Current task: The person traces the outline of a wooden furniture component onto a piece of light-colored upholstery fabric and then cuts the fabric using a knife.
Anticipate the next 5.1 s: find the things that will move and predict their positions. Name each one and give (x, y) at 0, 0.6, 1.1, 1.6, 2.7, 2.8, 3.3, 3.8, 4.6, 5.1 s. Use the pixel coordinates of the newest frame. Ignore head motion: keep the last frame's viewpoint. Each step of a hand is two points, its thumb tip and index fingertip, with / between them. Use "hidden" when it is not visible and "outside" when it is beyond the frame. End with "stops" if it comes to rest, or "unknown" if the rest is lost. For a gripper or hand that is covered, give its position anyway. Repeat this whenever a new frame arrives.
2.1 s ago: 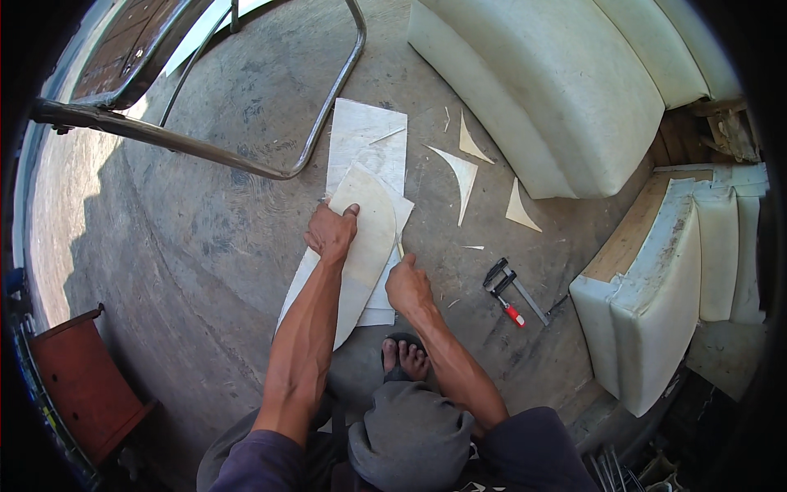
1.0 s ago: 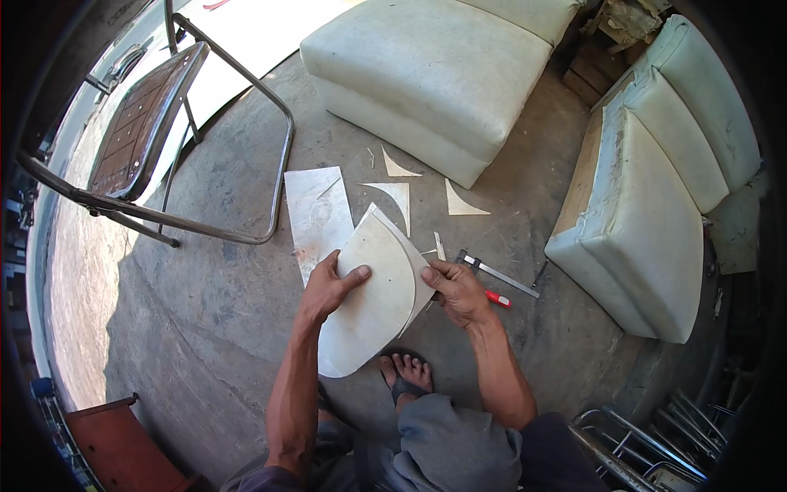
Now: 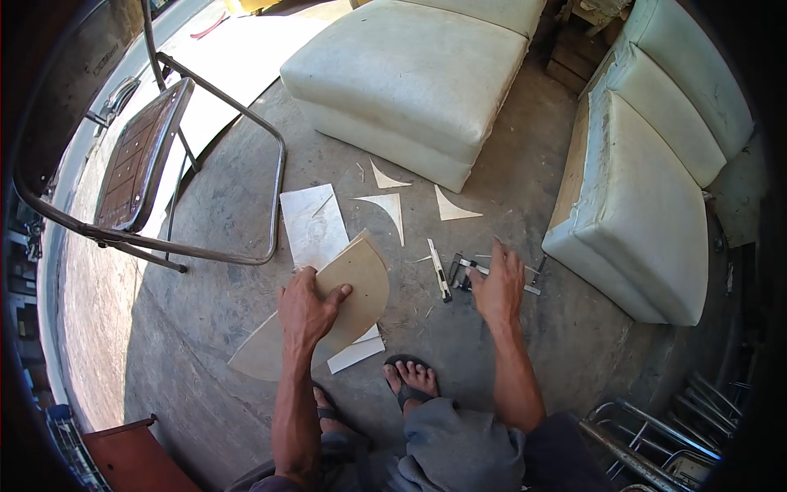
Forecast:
curved plywood template: (330, 307) (343, 323) (363, 329) (357, 331) (307, 318) (308, 316) (320, 285) (338, 272) (297, 294) (297, 294)
curved white cut panel: (330, 301) (344, 317) (366, 320) (357, 326) (306, 307) (307, 306) (324, 279) (359, 256) (361, 296) (368, 312)
utility knife: (439, 271) (439, 271) (439, 271) (439, 271) (439, 271) (439, 271) (439, 271) (439, 271) (427, 265) (425, 291)
curved triangular offcut: (498, 245) (512, 228) stops
left hand: (347, 289)/(319, 289) (378, 304)/(349, 302) (382, 324)/(354, 312) (392, 309)/(358, 310) (375, 330)/(352, 314) (377, 331)/(355, 315) (349, 316)/(354, 307) (401, 336)/(383, 285) (393, 365)/(395, 313) (399, 400)/(402, 341)
right hand: (466, 267)/(485, 240) (403, 270)/(409, 267) (413, 283)/(408, 287) (430, 252)/(444, 259) (400, 305)/(406, 303) (400, 312)/(409, 312) (381, 335)/(380, 319) (413, 293)/(410, 297) (435, 269)/(441, 260) (436, 285)/(431, 284)

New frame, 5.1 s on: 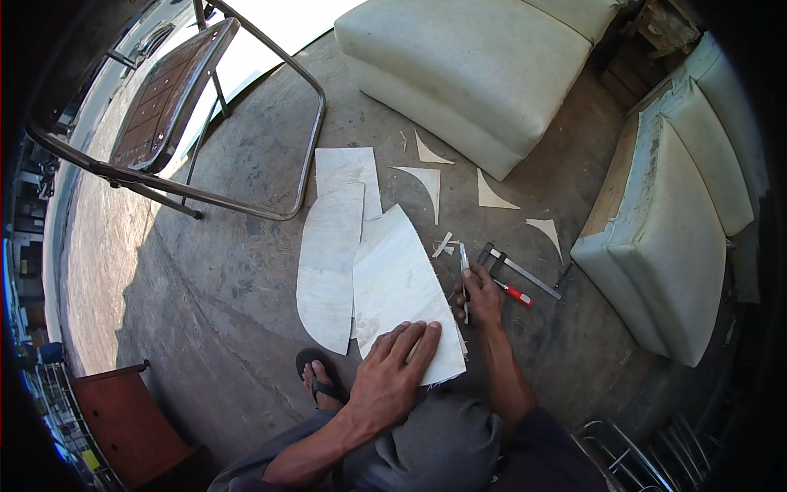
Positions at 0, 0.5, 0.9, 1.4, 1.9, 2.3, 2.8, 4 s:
curved white cut panel: (401, 289) (404, 290) (400, 294) (402, 292) (404, 292) (410, 293) (413, 295) (355, 311)
utility knife: (465, 278) (460, 308) (454, 343) (458, 338) (457, 352) (496, 321) (476, 326) (571, 283)
left hand: (415, 386)/(434, 326) (418, 376)/(437, 331) (417, 371)/(435, 335) (418, 372)/(435, 334) (416, 370)/(432, 332) (406, 369)/(429, 327) (399, 360)/(406, 324) (304, 265)/(302, 294)
right hand: (466, 271)/(460, 269) (463, 324)/(450, 341) (466, 349)/(460, 371) (467, 351)/(461, 369) (465, 369)/(464, 382) (488, 347)/(473, 347) (454, 344)/(446, 321) (507, 283)/(502, 295)

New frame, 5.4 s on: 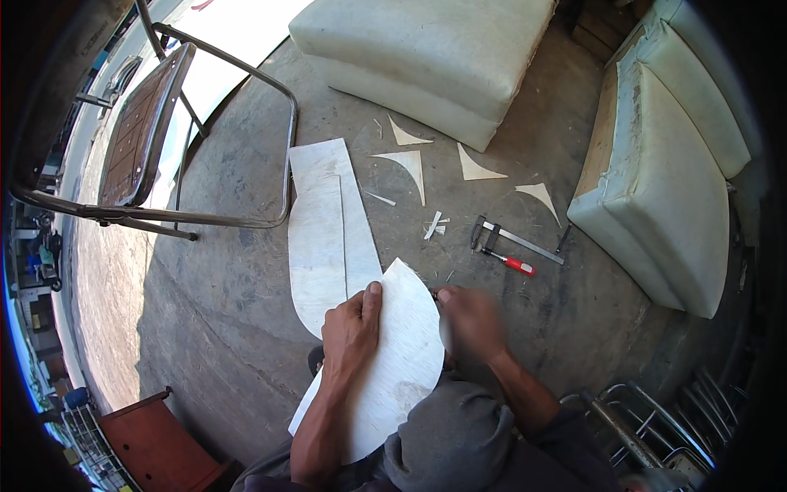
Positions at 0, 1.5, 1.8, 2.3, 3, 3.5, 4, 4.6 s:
curved white cut panel: (387, 363) (387, 362) (387, 364) (387, 363) (385, 367) (358, 293) (368, 267) (407, 200)
utility knife: (437, 296) (433, 292) (432, 292) (433, 294) (434, 311) (425, 282) (446, 232) (491, 180)
left hand: (372, 283)/(375, 309) (377, 283)/(379, 311) (375, 285)/(377, 313) (376, 287)/(378, 313) (374, 287)/(376, 315) (281, 245)/(302, 243) (318, 260)/(339, 261) (425, 344)/(429, 339)
right hand: (443, 293)/(431, 301) (436, 289)/(427, 299) (437, 289)/(427, 299) (436, 293)/(428, 295) (444, 304)/(431, 314) (394, 290)/(397, 302) (416, 227)/(426, 255) (460, 170)/(463, 194)

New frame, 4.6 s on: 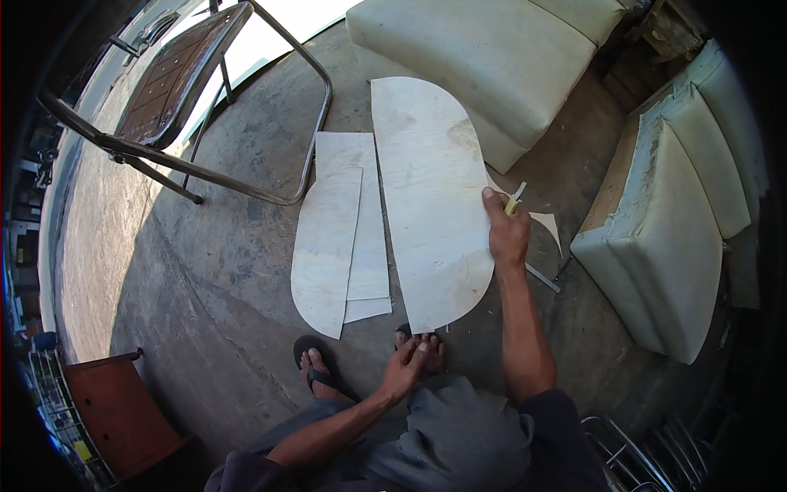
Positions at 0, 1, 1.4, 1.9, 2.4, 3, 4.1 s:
curved white cut panel: (433, 203) (427, 203) (426, 201) (409, 169) (419, 178) (414, 161) (417, 161)
utility knife: (514, 200) (500, 289) (498, 284) (504, 301) (510, 265) (516, 281) (527, 265)
left hand: (421, 346)/(424, 343) (444, 215)/(446, 207) (442, 211)/(447, 203) (425, 180)/(433, 173) (432, 187)/(443, 179) (428, 167)/(440, 159) (435, 168)/(446, 160)
right hand: (489, 185)/(485, 208) (509, 282)/(500, 266) (503, 288)/(496, 269) (500, 305)/(491, 283) (509, 270)/(501, 254) (514, 281)/(505, 264) (525, 271)/(520, 247)

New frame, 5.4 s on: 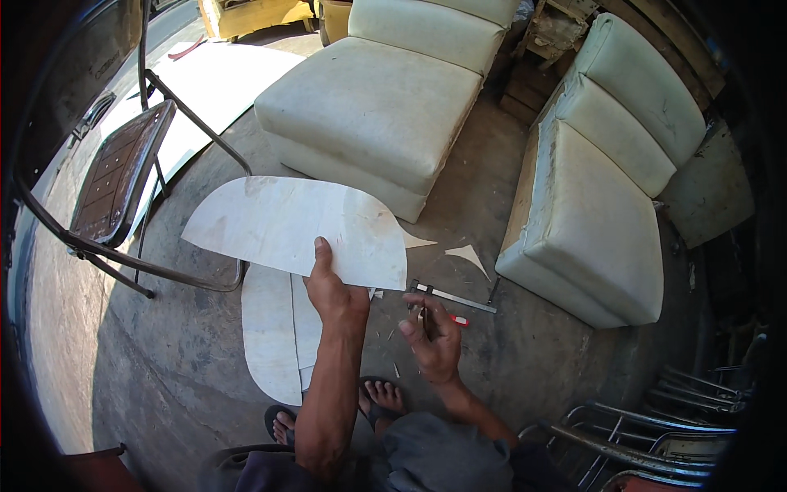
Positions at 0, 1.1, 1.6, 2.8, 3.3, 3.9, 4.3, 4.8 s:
curved plywood template: (268, 323) (274, 325) (404, 244) (427, 275) (413, 262) (424, 249) (346, 306) (316, 317)
curved white cut panel: (304, 229) (605, 215) stops
utility knife: (424, 320) (417, 325) (456, 310) (479, 312) (466, 307) (475, 316) (391, 346) (404, 283)
rectangular white sheet: (305, 314) (305, 314) (305, 314) (284, 292) (301, 280) (327, 310) (292, 317) (253, 324)
left hand: (323, 239)/(329, 230) (267, 334)/(248, 334) (306, 288)/(300, 286) (291, 323)/(267, 317) (302, 306)/(291, 305) (333, 348)/(333, 341) (296, 354)/(285, 348) (271, 371)/(269, 364)
right hand: (406, 314)/(411, 290) (398, 329)/(404, 320) (430, 307)/(436, 313) (456, 312)/(454, 310) (442, 315)/(442, 309) (451, 306)/(452, 319) (371, 326)/(378, 332) (382, 289)/(398, 272)

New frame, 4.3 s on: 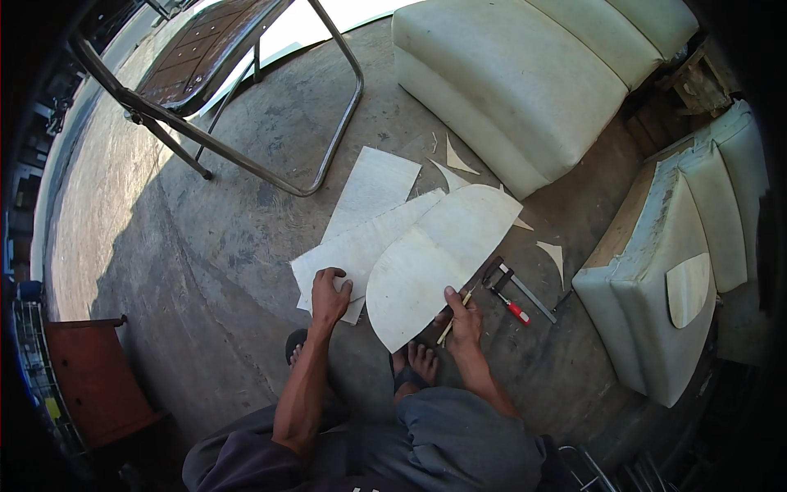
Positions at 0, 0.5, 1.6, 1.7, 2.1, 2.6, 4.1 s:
curved plywood template: (437, 261) (395, 258) (383, 259) (384, 257) (387, 256) (383, 255) (381, 269)
utility knife: (455, 316) (489, 257) (471, 267) (472, 265) (479, 262) (471, 262) (482, 251)
rectangular white sheet: (363, 246) (317, 238) stops
left hand: (351, 284)/(342, 273) (317, 291)/(316, 283) (317, 298)/(309, 270) (315, 296)/(309, 270) (312, 292)/(309, 273) (308, 292)/(304, 275) (294, 266)/(286, 258)
right hand: (446, 289)/(448, 296) (466, 254)/(487, 244) (457, 288)/(469, 255) (459, 286)/(469, 253) (463, 276)/(475, 249) (461, 270)/(474, 251) (468, 244)/(473, 240)

